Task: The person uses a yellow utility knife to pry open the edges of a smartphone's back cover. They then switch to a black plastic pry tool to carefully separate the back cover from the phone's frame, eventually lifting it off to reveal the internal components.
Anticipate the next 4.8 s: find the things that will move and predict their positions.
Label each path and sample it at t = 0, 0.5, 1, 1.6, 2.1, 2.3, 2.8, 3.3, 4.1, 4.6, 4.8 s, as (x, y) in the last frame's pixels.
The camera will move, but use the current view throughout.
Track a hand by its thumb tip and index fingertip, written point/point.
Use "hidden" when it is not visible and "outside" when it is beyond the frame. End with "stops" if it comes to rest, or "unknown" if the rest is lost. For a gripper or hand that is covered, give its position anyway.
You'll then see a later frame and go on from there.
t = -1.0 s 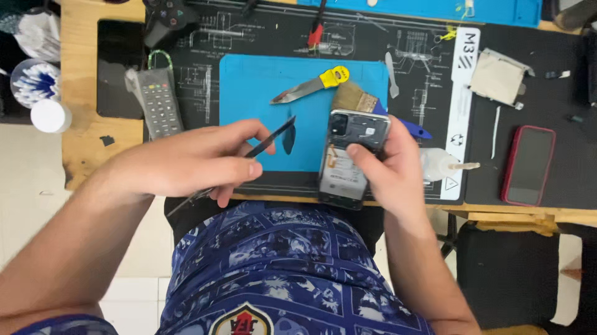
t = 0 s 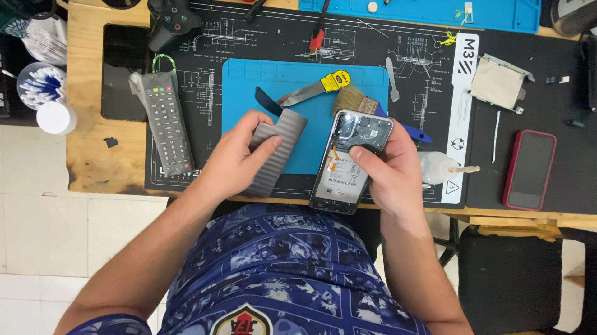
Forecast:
smartphone with exposed internals: (350, 162) (349, 163) (349, 159) (346, 161) (346, 162) (345, 161) (344, 163) (346, 163) (338, 158) (320, 158) (314, 159)
gray ribbed phone back cover: (275, 154) (275, 159) (270, 166) (261, 159) (260, 159) (259, 169) (263, 176) (265, 147) (258, 74) stops
black plastic pry tool: (268, 100) (268, 99) (270, 113) (245, 95) (250, 85) (266, 82) (277, 91) stops
left hand: (275, 140)/(272, 132) (278, 146)/(279, 118) (279, 134)/(286, 123) (252, 105)/(253, 109) (268, 100)/(261, 94) (271, 113)/(270, 90) (270, 136)/(271, 123) (270, 158)/(265, 136) (255, 97)/(231, 56) (297, 163)/(298, 144) (293, 162)/(293, 145)
right hand: (350, 151)/(359, 124) (348, 150)/(357, 123) (347, 148)/(356, 122) (346, 149)/(353, 125) (343, 150)/(349, 128) (344, 151)/(351, 128) (342, 153)/(351, 130) (343, 152)/(352, 126) (354, 133)/(350, 115) (320, 145)/(340, 107) (312, 147)/(332, 110)

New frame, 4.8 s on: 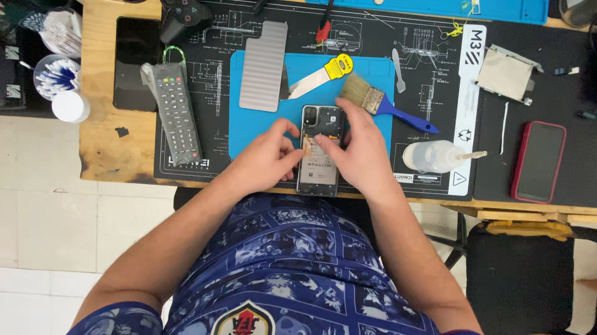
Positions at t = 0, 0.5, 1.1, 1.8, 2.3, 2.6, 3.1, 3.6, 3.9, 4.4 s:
smartphone with exposed internals: (320, 151) (319, 152) (319, 141) (316, 126) stops
left hand: (299, 154)/(299, 138) (304, 177)/(295, 138) (297, 187)/(296, 144) (294, 182)/(296, 133) (302, 179)/(291, 128) (303, 180)/(294, 129) (304, 175)/(296, 128) stops
right hand: (318, 139)/(337, 102) (318, 143)/(335, 106) (323, 199)/(335, 143) (317, 179)/(333, 130) (321, 177)/(329, 128) (319, 174)/(330, 123) (322, 172)/(331, 128) (325, 171)/(332, 132) (326, 174)/(337, 130) (330, 169)/(340, 130)

